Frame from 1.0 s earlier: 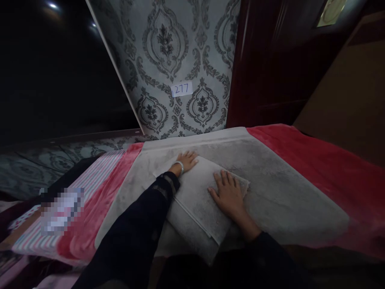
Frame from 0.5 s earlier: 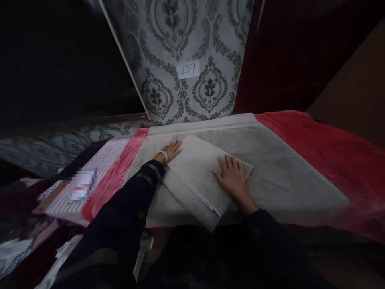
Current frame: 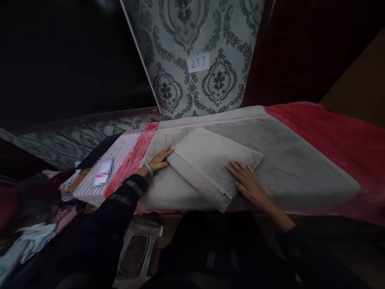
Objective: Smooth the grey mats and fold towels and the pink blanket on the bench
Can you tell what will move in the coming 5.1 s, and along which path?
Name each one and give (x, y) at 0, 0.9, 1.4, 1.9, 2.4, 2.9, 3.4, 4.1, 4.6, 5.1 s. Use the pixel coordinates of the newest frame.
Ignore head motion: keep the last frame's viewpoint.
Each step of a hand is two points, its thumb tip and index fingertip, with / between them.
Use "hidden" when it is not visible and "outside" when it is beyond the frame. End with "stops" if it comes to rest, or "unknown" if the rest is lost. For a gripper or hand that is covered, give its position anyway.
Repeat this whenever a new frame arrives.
small grey plush towel: (211, 165) (211, 162) (222, 125) (216, 159) stops
left hand: (167, 163)/(174, 150) (171, 154)/(178, 149) (168, 111)/(166, 109) unknown
right hand: (234, 181)/(226, 166) (235, 184)/(221, 173) (275, 102)/(268, 113) (241, 134)/(241, 130) (224, 147)/(223, 140) (225, 146)/(224, 139) (228, 162)/(226, 153) (237, 132)/(231, 124) (234, 142)/(228, 136) (233, 142)/(227, 136)

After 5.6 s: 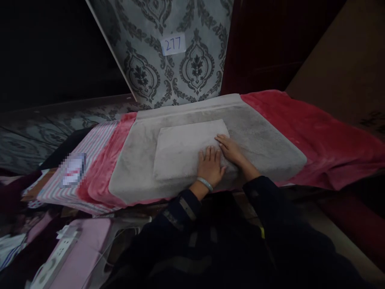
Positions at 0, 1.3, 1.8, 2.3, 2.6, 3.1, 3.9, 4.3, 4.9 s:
small grey plush towel: (190, 149) (194, 150) (192, 149) (184, 144) (184, 145) (189, 148) (191, 149) (195, 152) (196, 152)
left hand: (226, 165)/(218, 151) (162, 143)/(161, 145) unknown

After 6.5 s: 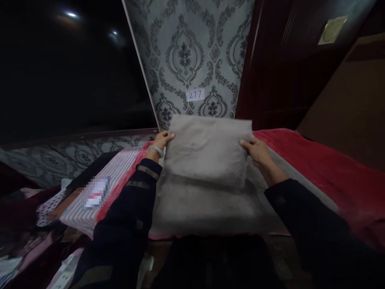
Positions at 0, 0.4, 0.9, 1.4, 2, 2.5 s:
small grey plush towel: (208, 150) (206, 177) (205, 181) stops
left hand: (177, 134)/(174, 137) (165, 173)/(168, 169) (200, 189)/(198, 176) (181, 195)/(177, 182) (169, 205)/(174, 187) (162, 207)/(176, 189)

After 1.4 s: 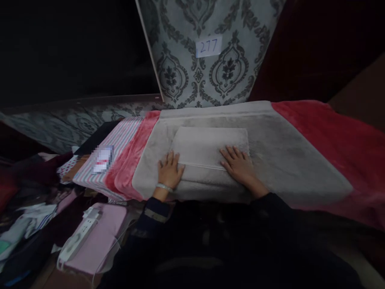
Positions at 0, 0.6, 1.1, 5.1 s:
small grey plush towel: (211, 155) (211, 155) (210, 155) (220, 156)
left hand: (184, 166)/(180, 154) (172, 174)/(176, 158) (164, 176)/(178, 161) (189, 149)/(194, 147)
right hand: (221, 162)/(219, 151) (240, 184)/(236, 164) (250, 183)/(242, 161) unknown

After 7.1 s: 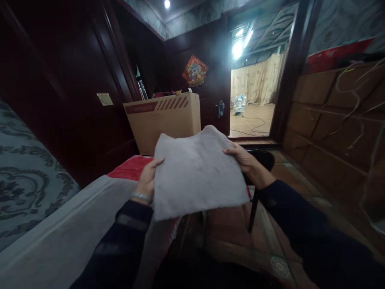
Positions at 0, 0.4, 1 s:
small grey plush towel: (199, 173) (231, 154) (232, 162)
left hand: (165, 162)/(169, 157) (205, 144)/(204, 139) (203, 151)/(201, 146)
right hand: (223, 154)/(218, 141) (250, 142)/(249, 133) (254, 144)/(254, 143)

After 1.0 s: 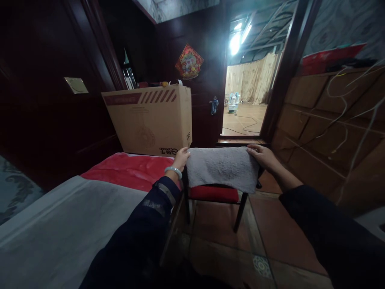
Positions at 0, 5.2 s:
large grey plush mat: (69, 229) outside

